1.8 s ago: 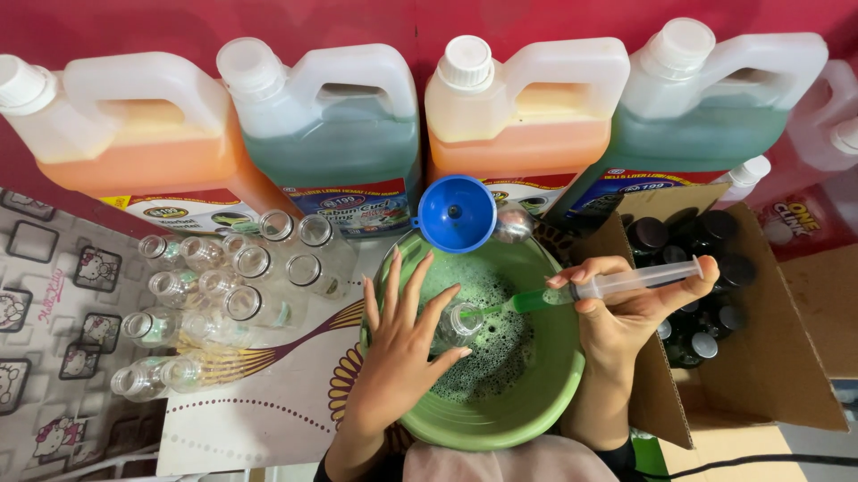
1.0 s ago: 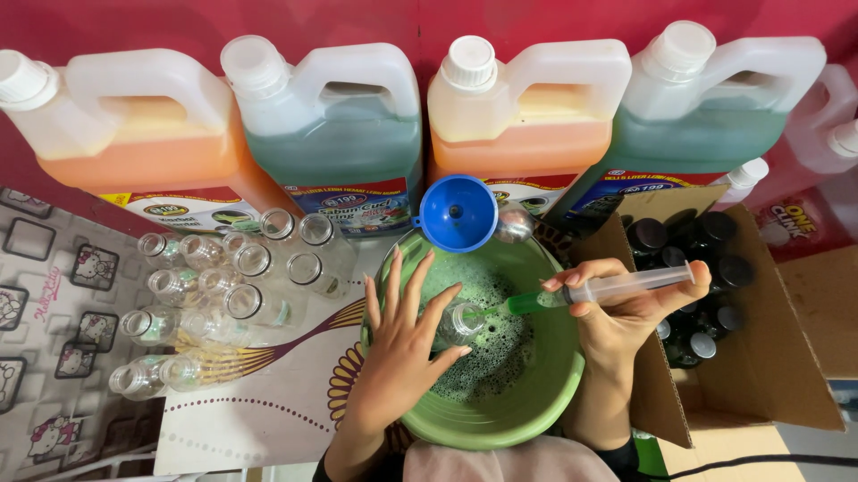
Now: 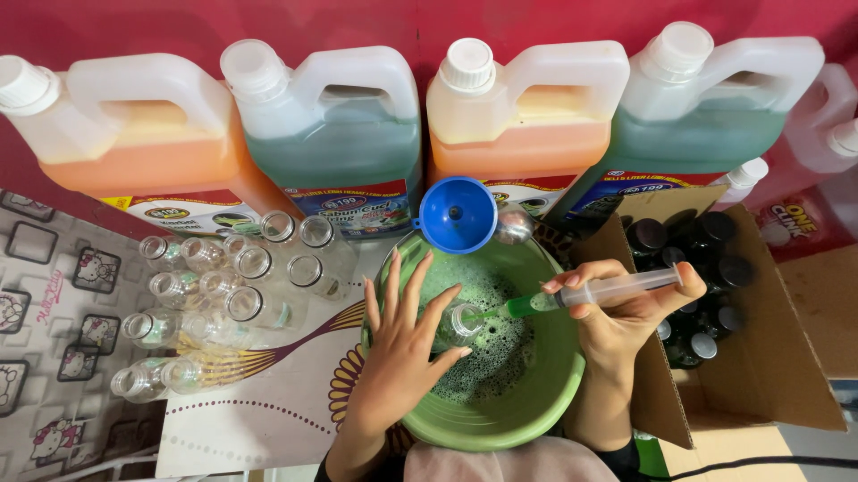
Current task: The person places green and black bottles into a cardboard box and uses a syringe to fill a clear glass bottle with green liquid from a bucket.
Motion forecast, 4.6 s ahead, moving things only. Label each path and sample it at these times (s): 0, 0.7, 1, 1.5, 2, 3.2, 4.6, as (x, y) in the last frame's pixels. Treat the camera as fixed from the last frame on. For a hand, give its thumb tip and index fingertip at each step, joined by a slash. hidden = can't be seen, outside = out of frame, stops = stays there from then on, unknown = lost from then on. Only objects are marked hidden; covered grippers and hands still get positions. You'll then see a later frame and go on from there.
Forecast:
clear plastic syringe: (581, 295) (582, 295) (582, 295) (581, 295) (581, 295) (578, 296) (533, 285)
right hand: (576, 304)/(665, 269) (577, 305)/(666, 269) (579, 306)/(665, 269) (578, 307)/(662, 270) (580, 307)/(658, 274) (577, 307)/(640, 285) (532, 289)/(523, 286)

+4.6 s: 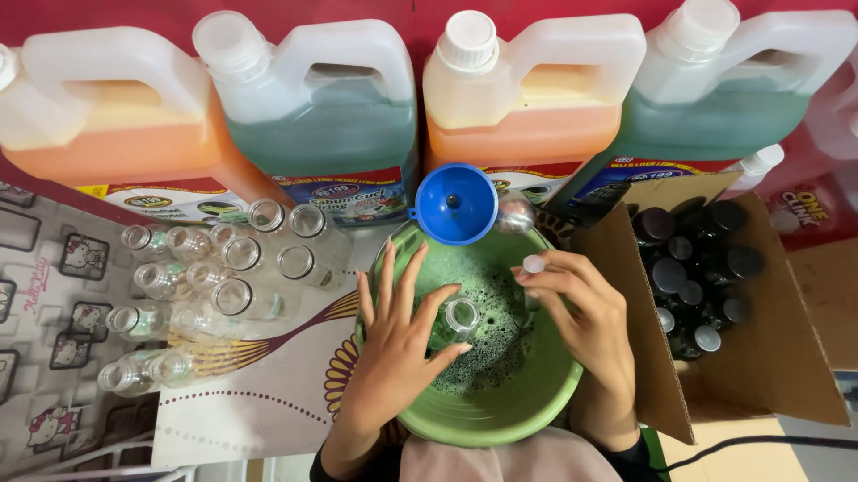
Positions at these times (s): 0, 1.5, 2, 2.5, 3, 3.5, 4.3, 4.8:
clear plastic syringe: (532, 281) (506, 290) (514, 290) (542, 293) (595, 309) (564, 312) (568, 315) (596, 314)
small clear glass bottle: (456, 321) (458, 321) (458, 325) (458, 324) (456, 328) (461, 338) stops
left hand: (468, 348)/(459, 291) (470, 349)/(461, 292) (471, 350)/(460, 295) (471, 352)/(460, 299) (471, 357)/(456, 305) (474, 366)/(462, 317) stops
right hand: (531, 286)/(522, 282) (520, 306)/(482, 271) (517, 308)/(500, 265) (526, 308)/(611, 263) (571, 310)/(749, 307) (550, 329)/(663, 268) (566, 331)/(637, 300) (610, 326)/(663, 317)

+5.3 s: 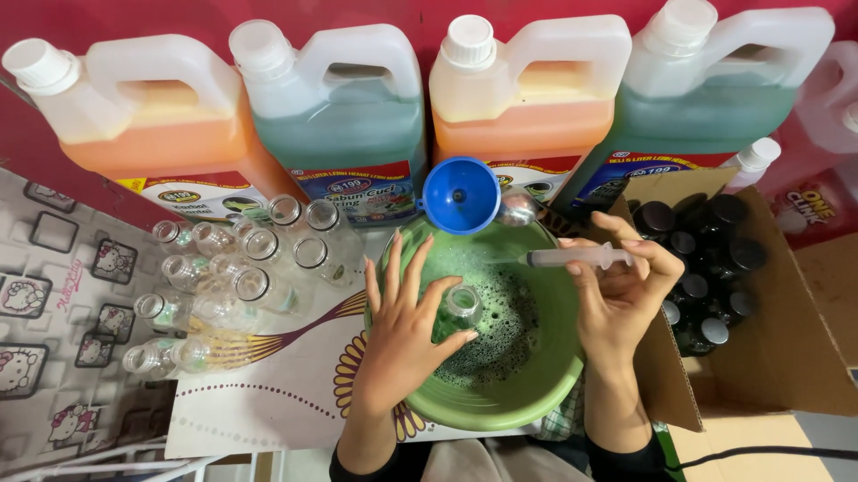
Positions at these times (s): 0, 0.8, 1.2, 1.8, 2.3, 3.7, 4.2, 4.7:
clear plastic syringe: (576, 256) (510, 272) (504, 275) (504, 273) (511, 271) (540, 265) (585, 265) (601, 272)
right hand: (576, 264)/(629, 253) (511, 283)/(499, 275) (511, 286)/(484, 274) (517, 291)/(480, 267) (515, 292)/(492, 242) (521, 284)/(634, 227) (560, 266)/(704, 260) (608, 273)/(750, 269)

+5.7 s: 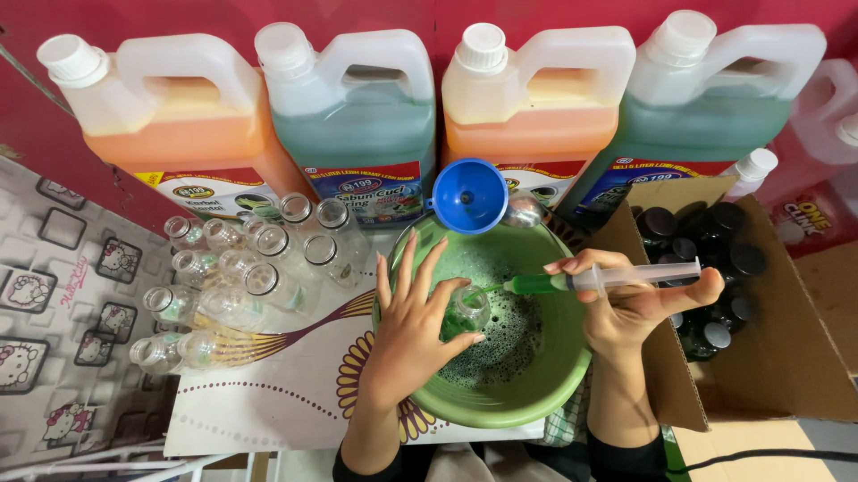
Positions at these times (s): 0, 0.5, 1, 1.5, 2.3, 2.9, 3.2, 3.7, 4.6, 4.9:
right hand: (589, 281)/(703, 272) (599, 283)/(709, 258) (596, 285)/(689, 265) (591, 285)/(680, 261) (593, 290)/(680, 264) (593, 292)/(669, 272) (592, 296)/(662, 278) (592, 297)/(659, 276) (586, 290)/(655, 280) (587, 291)/(650, 281)

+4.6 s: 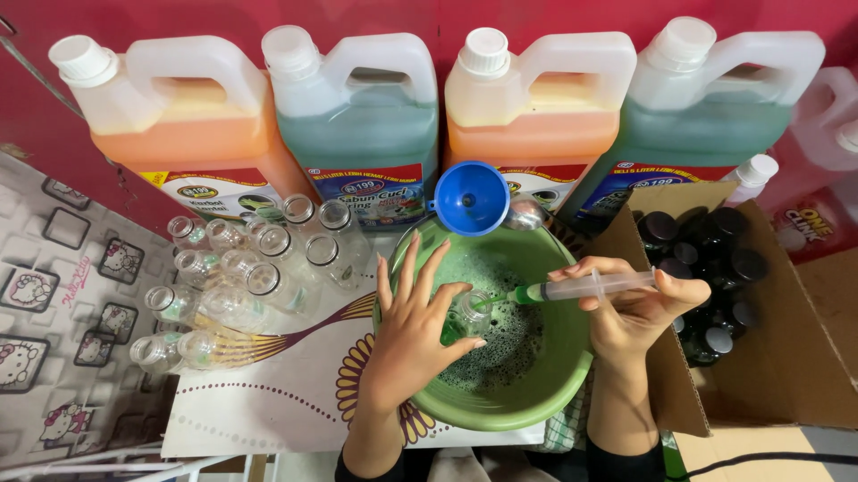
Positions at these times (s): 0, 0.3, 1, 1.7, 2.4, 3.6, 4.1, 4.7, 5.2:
clear plastic syringe: (583, 287) (585, 287) (564, 294) (561, 269) (515, 282) (521, 273) (528, 270) (536, 270) (533, 277)
right hand: (586, 294)/(655, 285) (587, 295)/(650, 286) (582, 298)/(620, 297) (575, 276)/(623, 257) (524, 299)/(504, 296) (527, 286)/(500, 272) (532, 288)/(508, 252) (525, 292)/(538, 246) (525, 301)/(576, 239)

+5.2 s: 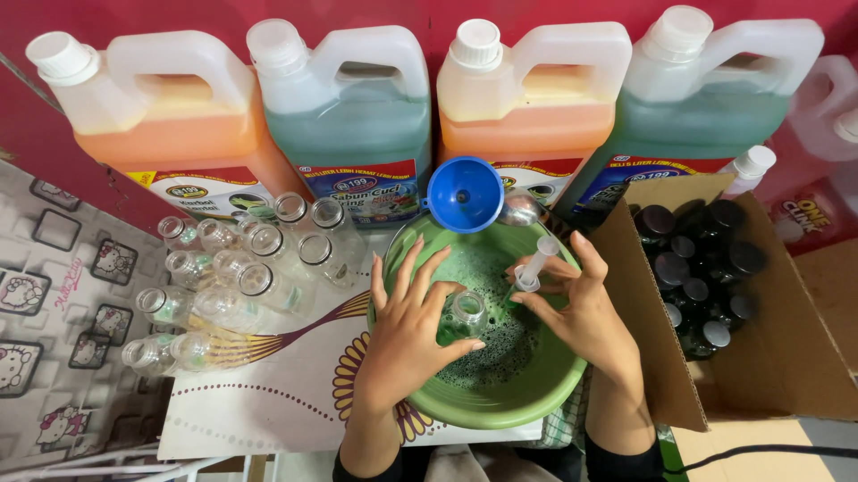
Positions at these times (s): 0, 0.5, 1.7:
clear plastic syringe: (528, 276) (555, 266) (612, 281)
right hand: (521, 299)/(572, 236) (540, 277)/(612, 241) (605, 282)/(739, 276)

